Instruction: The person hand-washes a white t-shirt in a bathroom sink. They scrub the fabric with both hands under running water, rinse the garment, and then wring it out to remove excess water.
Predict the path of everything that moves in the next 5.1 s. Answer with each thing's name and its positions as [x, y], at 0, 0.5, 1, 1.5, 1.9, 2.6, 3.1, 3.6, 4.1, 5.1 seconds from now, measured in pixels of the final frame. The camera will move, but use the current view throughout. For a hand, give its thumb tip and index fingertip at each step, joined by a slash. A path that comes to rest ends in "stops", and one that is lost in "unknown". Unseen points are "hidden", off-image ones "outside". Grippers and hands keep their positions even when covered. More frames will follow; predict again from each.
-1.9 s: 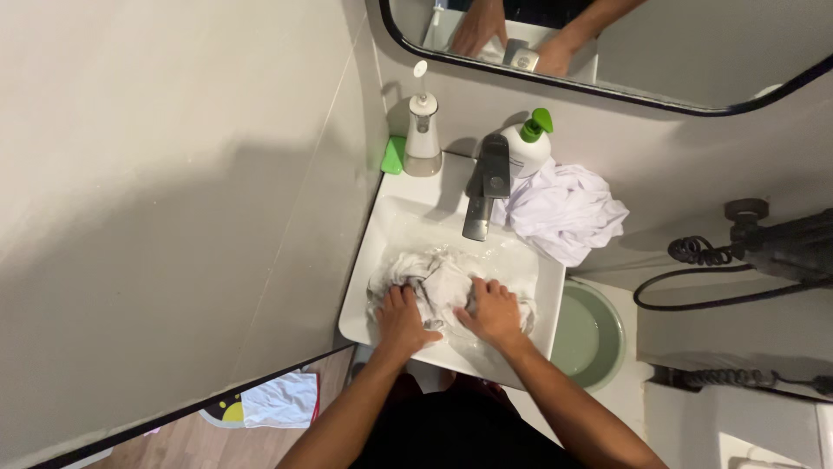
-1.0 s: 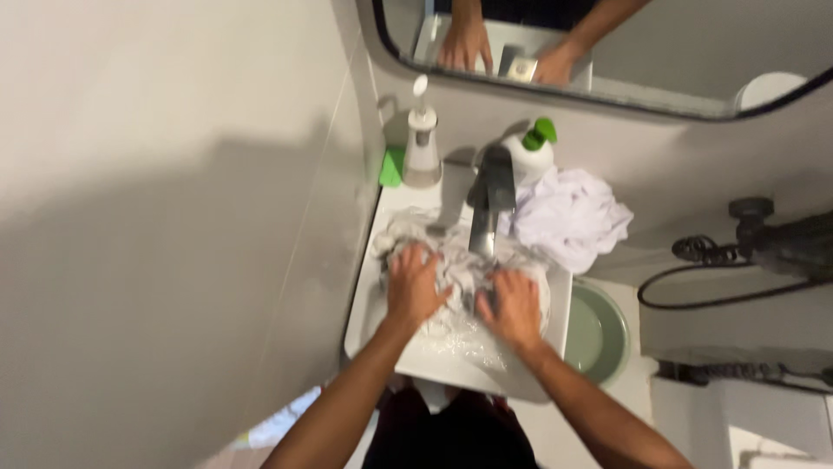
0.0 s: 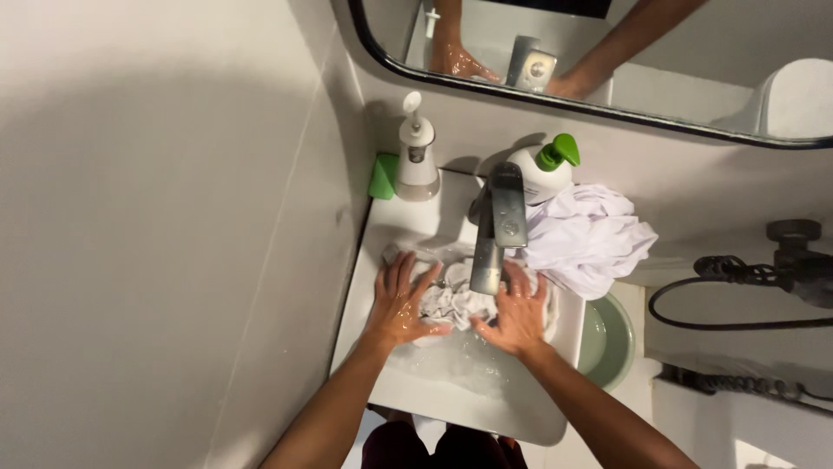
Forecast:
wet white printed t-shirt: [456, 300] [448, 275] [454, 297] [453, 297] [449, 293] [441, 305] [460, 327] [477, 345] [463, 345] [456, 350]
left hand: [445, 328]/[435, 266] [441, 303]/[434, 265] [454, 313]/[449, 268] [447, 310]/[441, 279] [429, 318]/[417, 280] [415, 341]/[392, 305] [389, 326]/[392, 300] [462, 334]/[443, 329] [457, 308]/[458, 301] [386, 288]/[382, 286]
right hand: [476, 321]/[493, 282] [461, 288]/[473, 274] [457, 301]/[455, 270] [466, 307]/[477, 278] [469, 309]/[488, 278] [472, 343]/[484, 306] [543, 316]/[535, 329] [523, 310]/[510, 314] [507, 330]/[504, 298] [546, 324]/[538, 307]

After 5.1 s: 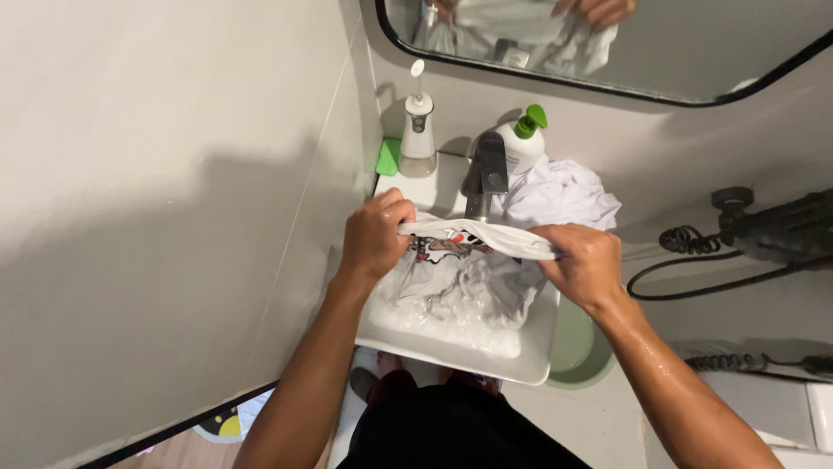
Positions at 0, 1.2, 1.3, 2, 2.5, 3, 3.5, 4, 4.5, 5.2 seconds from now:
wet white printed t-shirt: [466, 271] [452, 285] [450, 283] [450, 271] [451, 282] [454, 273] [453, 294] [452, 283] [450, 262] [454, 279]
left hand: [408, 226]/[406, 222] [449, 305]/[443, 242] [448, 302]/[443, 242] [446, 282]/[441, 242] [433, 286]/[442, 255] [451, 261]/[435, 218] [444, 258]/[441, 248] [437, 307]/[440, 258] [446, 267]/[431, 239] [430, 265]/[416, 259]
right hand: [536, 247]/[529, 232] [447, 320]/[455, 268] [447, 311]/[450, 260] [458, 275]/[469, 249] [453, 286]/[461, 252] [465, 280]/[466, 241] [458, 270]/[460, 255] [458, 309]/[456, 250] [464, 260]/[475, 239] [526, 276]/[527, 277]

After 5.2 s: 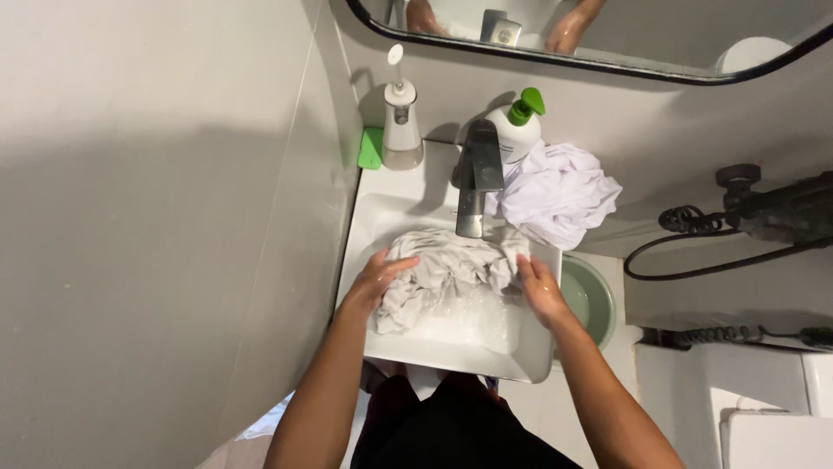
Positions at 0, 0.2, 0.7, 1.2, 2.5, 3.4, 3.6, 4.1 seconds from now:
wet white printed t-shirt: [445, 267] [440, 276] [443, 278] [439, 287] [441, 290] [437, 295] stops
left hand: [418, 257]/[404, 248] [389, 245]/[388, 258] [444, 270]/[409, 220] [479, 252]/[462, 251] [477, 264]/[470, 260] [470, 247]/[461, 255] [478, 262]/[471, 264] [480, 263]/[464, 268]
right hand: [522, 261]/[523, 261] [521, 256]/[509, 265] [489, 248]/[478, 259] [490, 258]/[486, 264] [487, 243]/[481, 248] [478, 256]/[478, 262] [486, 254]/[491, 268] [497, 251]/[493, 272]

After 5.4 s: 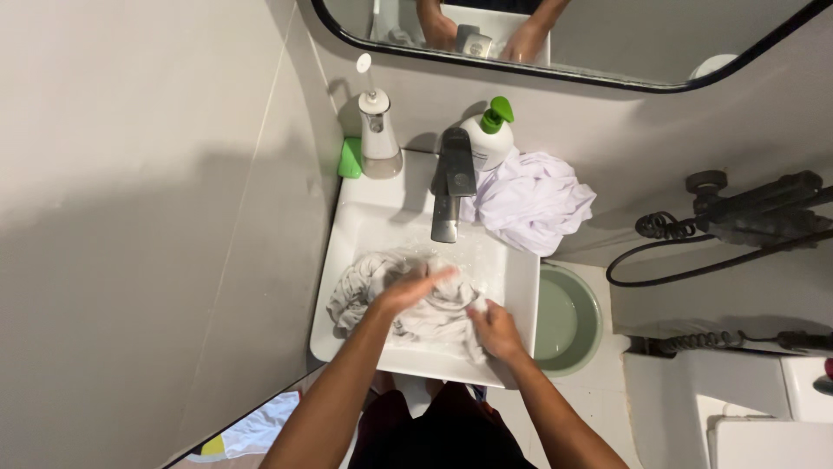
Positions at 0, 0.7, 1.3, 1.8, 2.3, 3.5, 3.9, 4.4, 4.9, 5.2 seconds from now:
wet white printed t-shirt: [419, 302] [478, 271] [428, 284] [437, 282] [437, 311] [441, 299] [428, 281] [427, 272] [409, 280] [402, 264]
left hand: [458, 272]/[440, 258] [449, 305]/[435, 293] [448, 285]/[433, 259] [436, 330]/[405, 230] [404, 284]/[406, 280] [416, 275]/[428, 259] [403, 270]/[419, 256] [412, 290]/[409, 255] [447, 290]/[435, 270] [442, 273]/[431, 267]
right hand: [468, 307]/[482, 300] [544, 231]/[536, 220] [433, 291]/[434, 253] [479, 280]/[439, 231] [486, 293]/[411, 311] [477, 331]/[431, 314] [449, 321]/[460, 302] [453, 296]/[455, 270] [474, 277]/[425, 273] [469, 273]/[451, 272]

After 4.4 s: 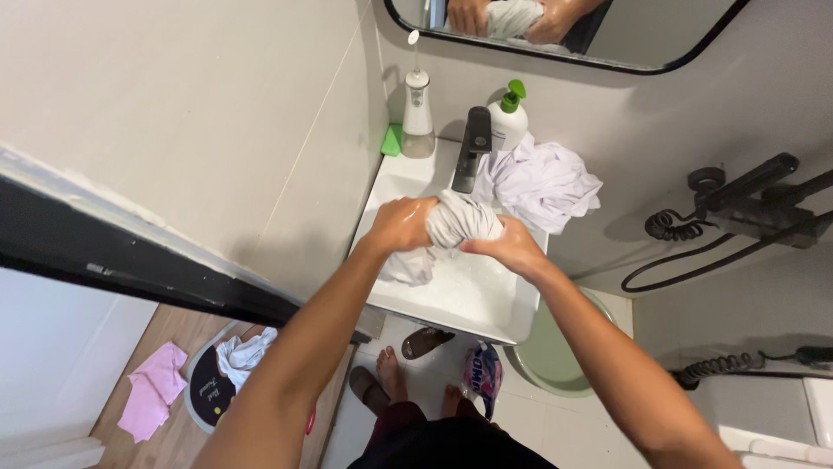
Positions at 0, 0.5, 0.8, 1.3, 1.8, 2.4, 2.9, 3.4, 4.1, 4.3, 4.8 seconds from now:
wet white printed t-shirt: [449, 225] [433, 229] [428, 222] [412, 212] [377, 194] [384, 210] [382, 217] [391, 228] [396, 251] [381, 255] [372, 240]
left hand: [435, 238]/[435, 210] [466, 238]/[456, 224] [462, 223]/[452, 222] [440, 213]/[431, 210] [406, 210]/[394, 193] [408, 230]/[396, 204] [409, 236]/[395, 208] [420, 240]/[406, 222] [403, 248]/[403, 233] [394, 264]/[392, 250] [387, 250]/[381, 229]
right hand: [470, 246]/[473, 229] [489, 227]/[448, 226] [484, 236]/[469, 237] [456, 235]/[453, 236] [456, 254]/[457, 244] [470, 222]/[470, 226] [533, 203]/[524, 224] [508, 270]/[504, 265] [559, 252]/[531, 247] [550, 199]/[515, 201] [503, 149]/[478, 154]

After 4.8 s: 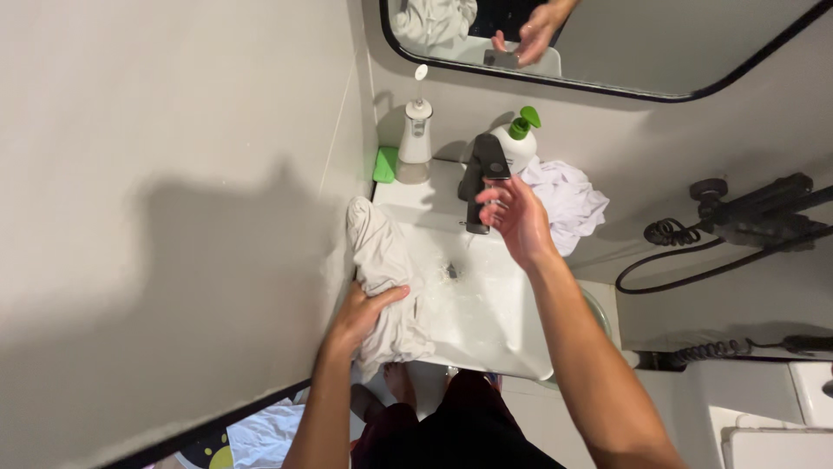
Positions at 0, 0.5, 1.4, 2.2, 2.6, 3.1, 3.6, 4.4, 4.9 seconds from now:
wet white printed t-shirt: [384, 280] [420, 270] [485, 282] [476, 275] [459, 283] [440, 259] [435, 240] [432, 262] [444, 275]
left hand: [403, 292]/[391, 265] [426, 247]/[423, 263] [455, 230]/[449, 239] [432, 233]/[437, 244] [408, 241]/[426, 249] [412, 252]/[435, 256] [446, 245]/[443, 241] [429, 255]/[429, 263] [437, 279]/[443, 280]
right hand: [518, 178]/[490, 183] [485, 208]/[475, 217] [483, 233]/[494, 245] [469, 250]/[473, 234] [450, 250]/[468, 264] [450, 256]/[448, 244] [477, 224]/[481, 239] [443, 248]/[462, 258] [447, 249]/[462, 258]

